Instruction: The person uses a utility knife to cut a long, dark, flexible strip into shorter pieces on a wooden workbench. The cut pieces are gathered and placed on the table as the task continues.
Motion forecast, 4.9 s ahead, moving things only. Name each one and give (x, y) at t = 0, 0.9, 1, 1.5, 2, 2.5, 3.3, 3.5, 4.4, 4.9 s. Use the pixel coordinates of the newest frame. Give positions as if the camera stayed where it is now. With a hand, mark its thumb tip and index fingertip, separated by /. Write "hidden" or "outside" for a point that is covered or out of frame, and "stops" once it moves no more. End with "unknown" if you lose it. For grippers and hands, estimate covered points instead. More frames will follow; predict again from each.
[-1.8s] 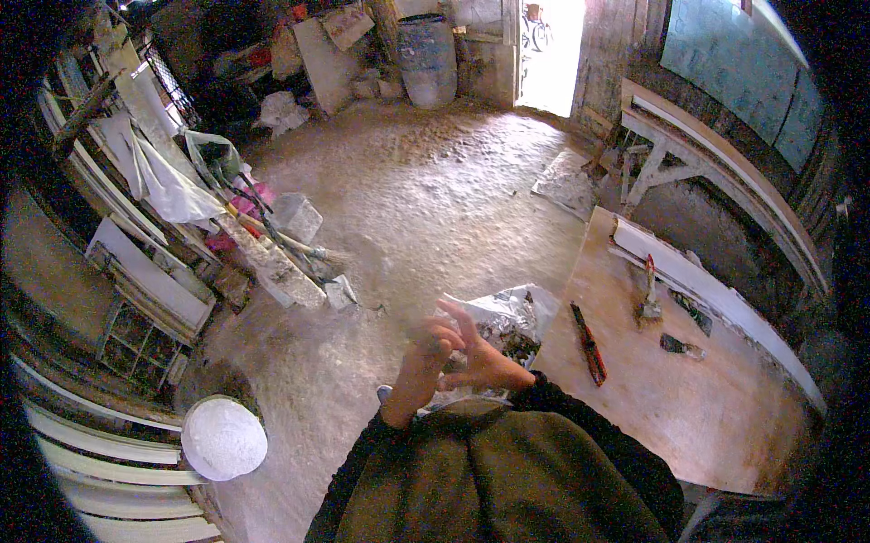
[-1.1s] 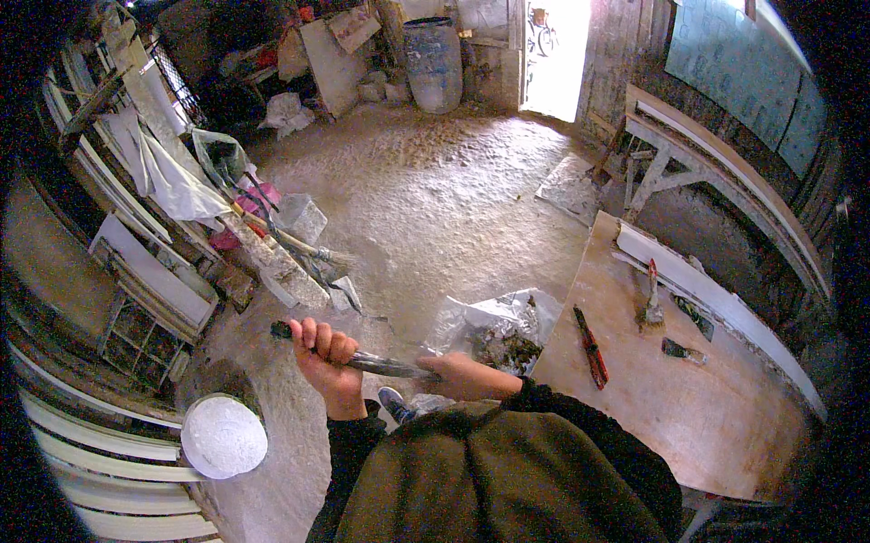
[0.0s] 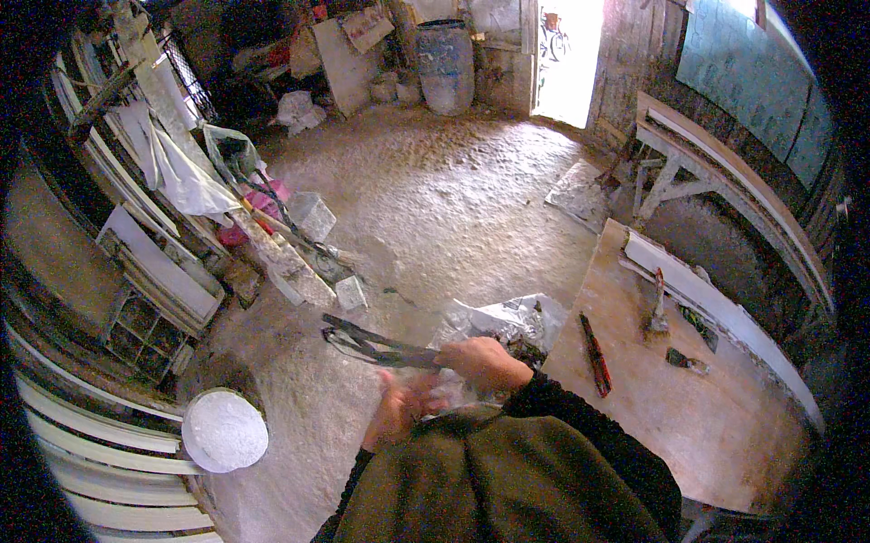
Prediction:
bundle of black rubber strips: (394, 353) (435, 369) (439, 352) (439, 345) (435, 352) (434, 355) (368, 387) (363, 391) (376, 370) (389, 382)
left hand: (393, 369)/(432, 377) (442, 366)/(443, 347) (435, 364)/(436, 346) (450, 355)/(441, 336) (460, 360)/(444, 343) (448, 359)/(445, 346) (345, 371)/(370, 383) (284, 358)/(313, 374) (333, 387)/(353, 359) (439, 381)/(437, 347)
right hand: (445, 362)/(451, 360) (455, 360)/(462, 357) (461, 349)/(471, 360) (456, 341)/(443, 349) (449, 352)/(444, 346) (450, 356)/(447, 333) (412, 411)/(404, 396) (417, 407)/(410, 390) (450, 377)/(449, 369) (444, 379)/(438, 373)

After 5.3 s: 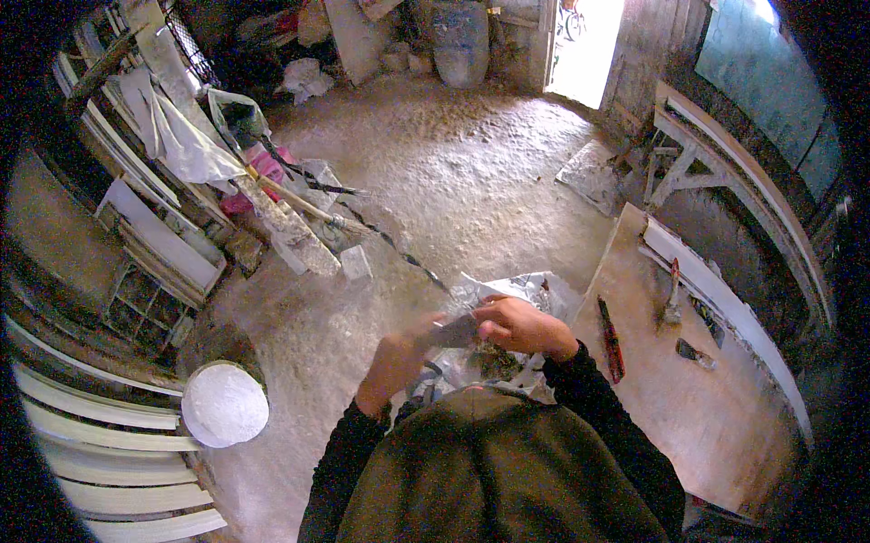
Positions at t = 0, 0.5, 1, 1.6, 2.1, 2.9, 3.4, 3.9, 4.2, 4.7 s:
bundle of black rubber strips: (446, 335) (420, 299) (396, 248) (368, 236) (362, 241) (300, 188) (282, 227) (319, 242) (294, 262) (307, 232)
left hand: (432, 340)/(441, 312) (412, 307)/(426, 285) (400, 264)/(409, 241) (380, 266)/(383, 245) (374, 260)/(380, 233) (309, 186)/(321, 204) (247, 183)/(255, 197) (303, 276)/(322, 270) (348, 280)/(348, 249) (314, 238)/(316, 213)
right hand: (474, 335)/(472, 326) (475, 321)/(469, 316) (436, 252)/(434, 262) (376, 234)/(378, 223) (364, 235)/(340, 237) (314, 278)/(311, 248) (330, 269)/(340, 261) (362, 264)/(370, 266) (343, 275)/(346, 270) (333, 234)/(333, 236)

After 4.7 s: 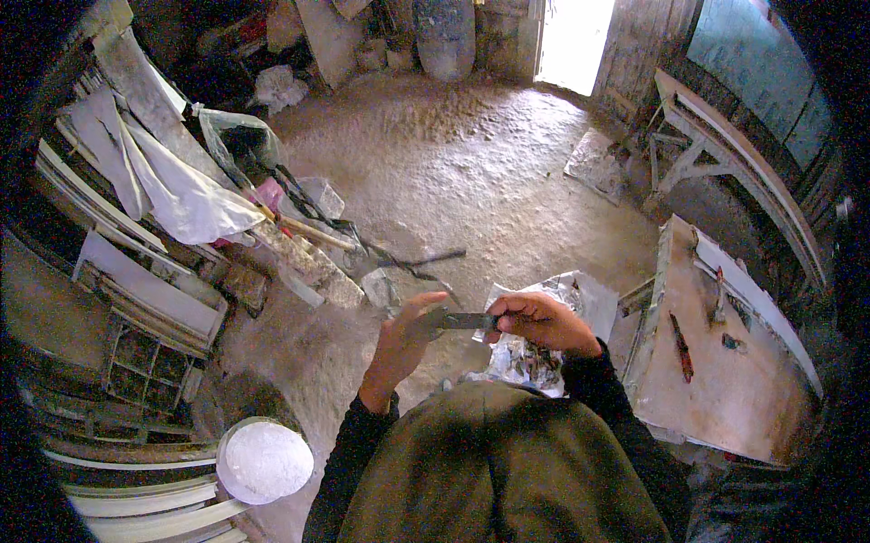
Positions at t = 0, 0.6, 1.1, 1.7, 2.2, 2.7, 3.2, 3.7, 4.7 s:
bundle of black rubber strips: (438, 322) (435, 309) (447, 319) (447, 323) (450, 378) (397, 388) (336, 389) (329, 320) (422, 339)
left hand: (436, 322)/(439, 293) (457, 322)/(450, 297) (466, 330)/(458, 309) (458, 327)/(456, 317) (460, 369)/(468, 350) (438, 391)/(432, 377) (323, 417)/(352, 399) (249, 319)/(274, 300) (437, 351)/(417, 302)
right hand: (496, 329)/(489, 328) (472, 323)/(461, 319) (461, 327)/(461, 313) (472, 333)/(473, 321) (433, 365)/(403, 312) (415, 341)/(402, 314) (419, 316)/(406, 307) (408, 306)/(401, 294) (439, 345)/(430, 324)

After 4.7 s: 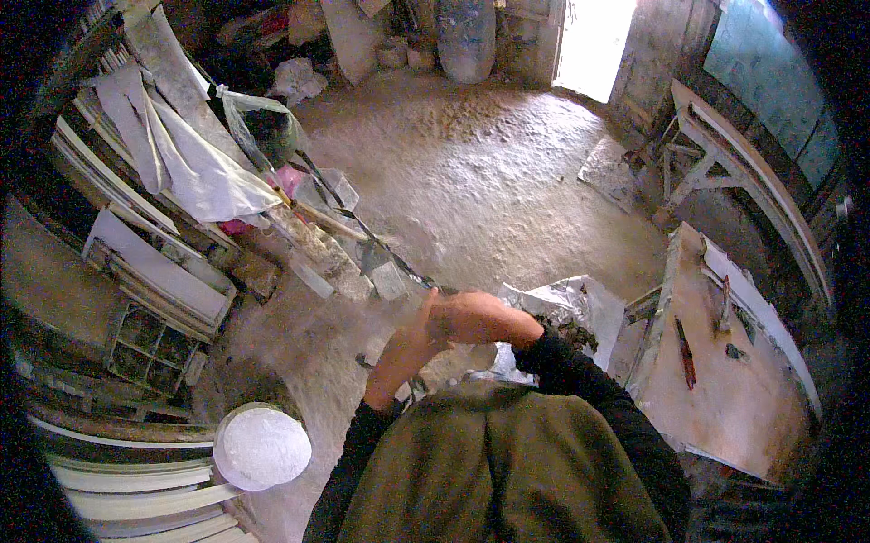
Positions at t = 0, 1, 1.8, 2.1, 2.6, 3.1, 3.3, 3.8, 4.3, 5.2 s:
bundle of black rubber strips: (432, 326) (340, 345) (299, 330) (332, 335) (386, 330) (413, 327) (435, 319) (481, 323) (481, 323) (494, 306)
single black rubber strip: hidden (476, 325) (553, 314) (535, 286) (628, 306) (734, 313) (740, 318) (728, 349) stops
left hand: (446, 338)/(429, 288) (297, 307)/(303, 311) (228, 318)/(246, 331) (303, 289)/(305, 295) (382, 281)/(377, 288) (415, 287)/(410, 285) (440, 276)/(432, 274) (488, 287)/(480, 281) (488, 307)/(482, 296) (518, 292)/(505, 295)
right hand: (448, 333)/(441, 312) (527, 333)/(532, 333) (658, 301)/(661, 305) (631, 280)/(622, 281) (694, 224)/(685, 224) (770, 315)/(765, 314) (785, 351)/(784, 344) (743, 323)/(757, 319) (550, 307)/(531, 298) (517, 315)/(493, 252)

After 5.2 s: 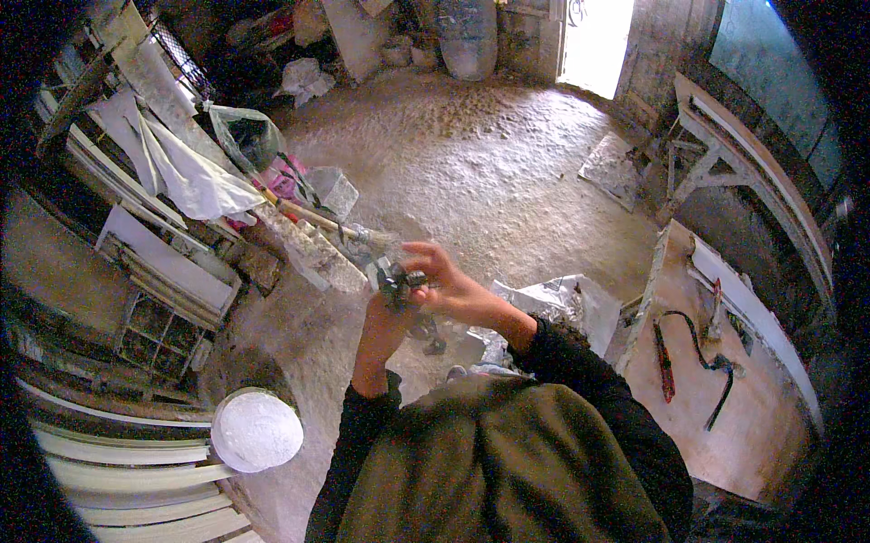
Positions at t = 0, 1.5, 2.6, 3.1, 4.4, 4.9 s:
bundle of black rubber strips: (405, 299) (358, 323) (380, 335) (386, 334) (315, 333) (334, 299)
left hand: (428, 286)/(422, 289) (366, 375)/(386, 368) (387, 313)/(387, 297) (405, 323)/(398, 316) (242, 325)/(267, 327) (304, 320)/(319, 297)
right hand: (420, 307)/(409, 247) (421, 313)/(419, 308) (405, 316)/(400, 315) (398, 321)/(395, 313) (380, 347)/(378, 327) (389, 313)/(387, 303)

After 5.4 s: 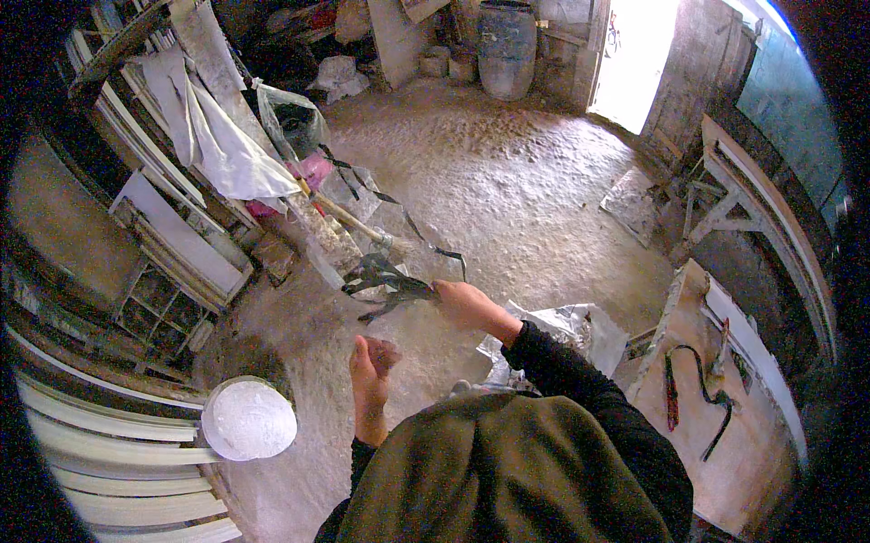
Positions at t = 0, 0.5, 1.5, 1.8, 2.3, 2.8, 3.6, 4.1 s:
bundle of black rubber strips: (394, 285) (383, 339) (414, 300) (399, 310) (397, 307) (413, 284) (418, 277) (418, 312)
red utility knife: (672, 394) (672, 394) (672, 394) (672, 394) (670, 382) (635, 421) (483, 292) (484, 302)
left hand: (367, 343)/(381, 335) (439, 323)/(437, 280) (440, 282)/(431, 261) (400, 288)/(406, 281) (409, 271)/(404, 266) (438, 265)/(426, 254) (437, 281)/(431, 269) (425, 308)/(423, 298)
right hand: (440, 303)/(438, 296) (436, 344)/(437, 340) (432, 281)/(431, 272) (448, 284)/(450, 273) (666, 404)/(677, 395) (638, 429)/(632, 424) (486, 322)/(485, 313) (477, 327)/(499, 322)

